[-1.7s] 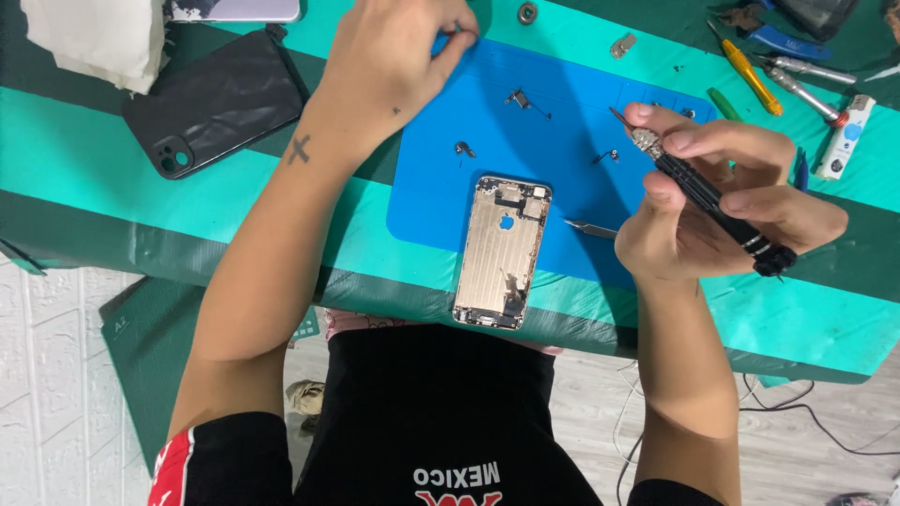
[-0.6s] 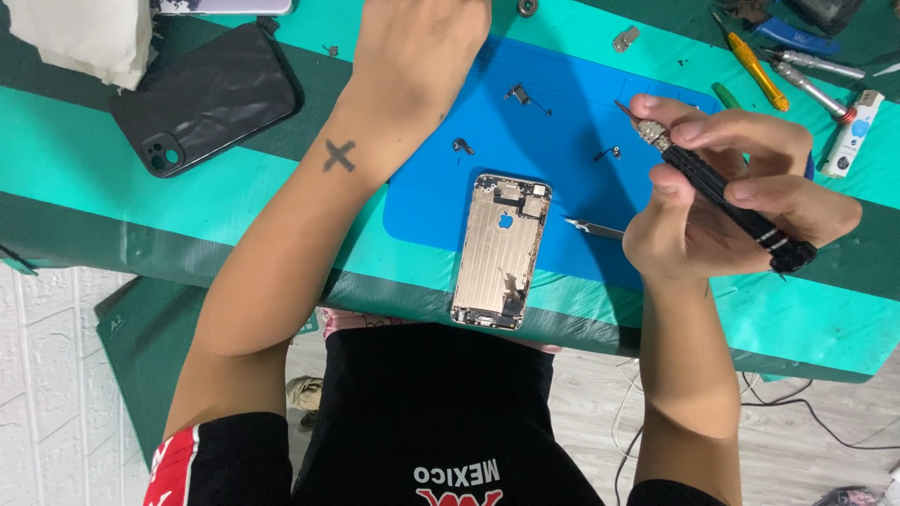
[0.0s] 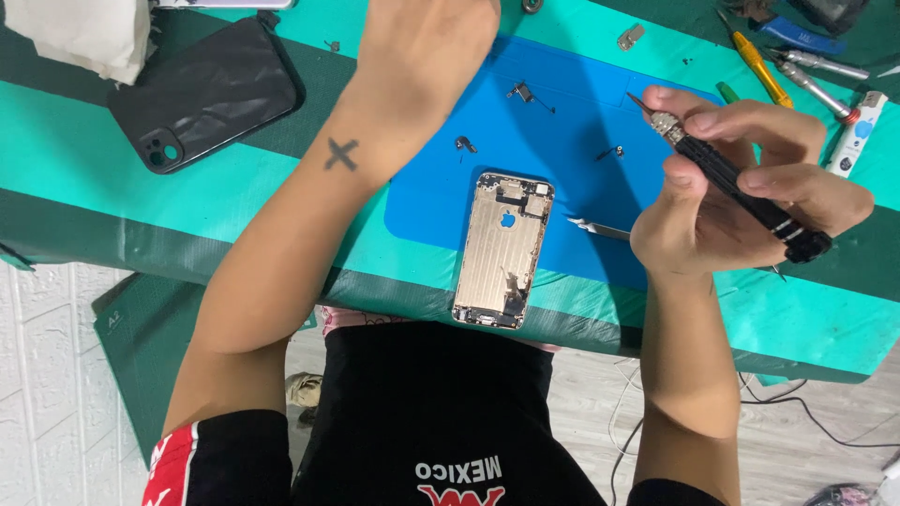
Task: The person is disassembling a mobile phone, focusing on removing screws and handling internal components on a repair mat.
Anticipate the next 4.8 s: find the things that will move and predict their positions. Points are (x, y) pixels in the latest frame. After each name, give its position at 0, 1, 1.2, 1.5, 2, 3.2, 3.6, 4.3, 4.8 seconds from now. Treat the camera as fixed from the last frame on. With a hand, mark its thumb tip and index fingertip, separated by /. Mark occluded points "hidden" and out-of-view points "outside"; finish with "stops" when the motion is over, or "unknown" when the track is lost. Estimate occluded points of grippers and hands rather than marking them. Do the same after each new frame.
black precision screwdriver: (731, 180) (727, 240) (744, 235) (661, 218) (632, 206) (645, 245) (608, 230) (616, 232) (618, 226)
tiny screw: hidden hidden hidden hidden (590, 128) (584, 175) (567, 165) (562, 171) (566, 174)
left hand: (431, 13)/(450, 42) (580, 170)/(577, 188) (583, 162)/(582, 178) (584, 161)/(597, 171) (571, 133)/(587, 132) (575, 171)/(578, 175) (555, 173)/(560, 172) stops
right hand: (688, 160)/(759, 180) (710, 248)/(728, 232) (711, 228)/(745, 228) (607, 162)/(614, 170) (600, 125)/(586, 135) (587, 158)/(582, 175) (573, 158)/(576, 177) (577, 166)/(574, 183) (585, 156)/(584, 174)

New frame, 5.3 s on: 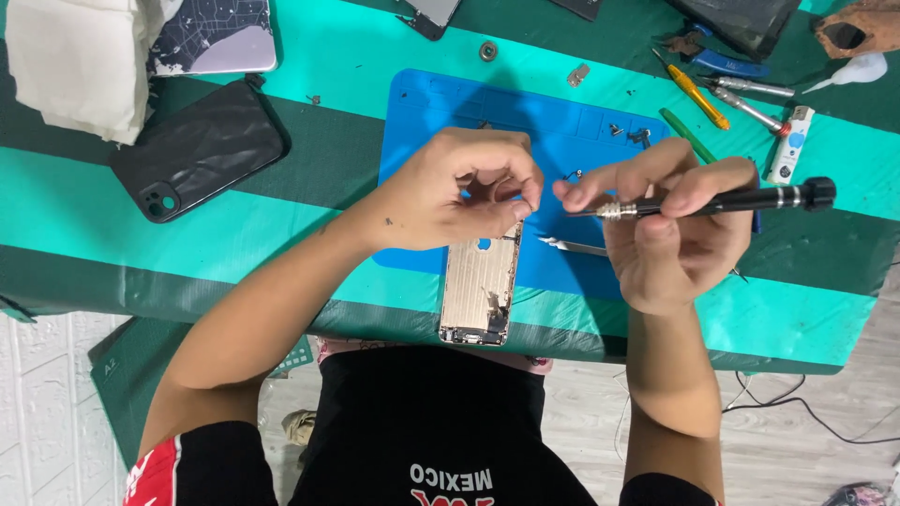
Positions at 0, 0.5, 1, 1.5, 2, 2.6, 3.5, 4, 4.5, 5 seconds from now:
black precision screwdriver: (703, 205) (664, 230) (668, 230) (725, 206) (659, 194) (682, 190) (659, 253) (662, 259) (656, 257) (647, 256)
tiny screw: (531, 198) (538, 197) (544, 185) hidden hidden hidden (568, 205) stops
left hand: (525, 204)/(530, 210) (532, 202)/(530, 205) (538, 183)/(538, 187) (513, 138)/(510, 148) (506, 181)/(515, 196) (538, 187)/(547, 187) (561, 195)/(574, 202) (561, 191)/(577, 192) (558, 190)/(570, 195) (557, 189)/(569, 195)
right hand: (647, 220)/(668, 208) (625, 231)/(625, 219) (610, 214)/(646, 211) (686, 197)/(709, 178) (622, 190)/(627, 178) (640, 185)/(636, 179) (622, 244)/(636, 236) (625, 246)/(639, 242) (618, 244)/(632, 241) (605, 238)/(623, 241)

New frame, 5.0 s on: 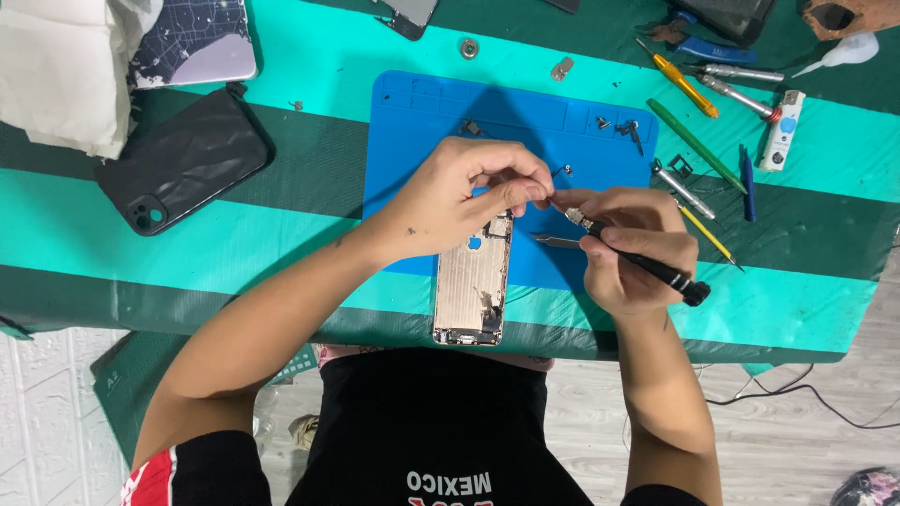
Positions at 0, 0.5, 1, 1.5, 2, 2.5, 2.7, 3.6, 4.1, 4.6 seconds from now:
black precision screwdriver: (633, 252) (626, 261) (638, 259) (642, 238) (641, 246) (642, 247) (641, 244) (577, 335) (575, 340) (563, 332)
opened gold phone housing: (472, 274) (472, 274) (472, 274) (472, 274) (472, 275) (464, 293) (450, 295) (550, 291) (577, 284) (566, 281)
left hand: (540, 187)/(553, 192) (543, 184)/(560, 183) (546, 188)/(568, 174) (472, 212)/(467, 193) (496, 240)/(482, 200) (491, 244)/(503, 225) (475, 237)/(483, 249) (507, 249)/(542, 256) (522, 240)/(571, 231) (515, 238)/(566, 234)
right hand: (590, 235)/(609, 237) (581, 235)/(603, 246) (594, 239)/(622, 244) (601, 232)/(636, 229) (600, 239)/(627, 238) (603, 239)/(625, 240) (601, 237)/(624, 237) (536, 319)/(537, 307) (543, 317)/(541, 311) (529, 310)/(529, 299)

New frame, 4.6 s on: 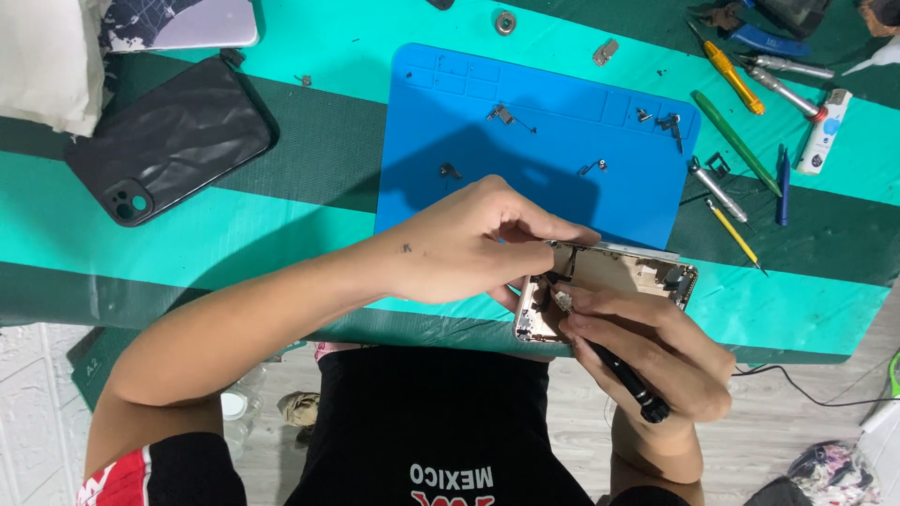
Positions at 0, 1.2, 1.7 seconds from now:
black precision screwdriver: (607, 357) (623, 357) (715, 233)
opened gold phone housing: (605, 297) (599, 292) (524, 260)
left hand: (557, 252)/(607, 245) (548, 245)/(589, 252) (517, 199)/(529, 209)
right hand: (568, 329)/(570, 319) (584, 329)/(589, 319) (708, 218)/(711, 188)

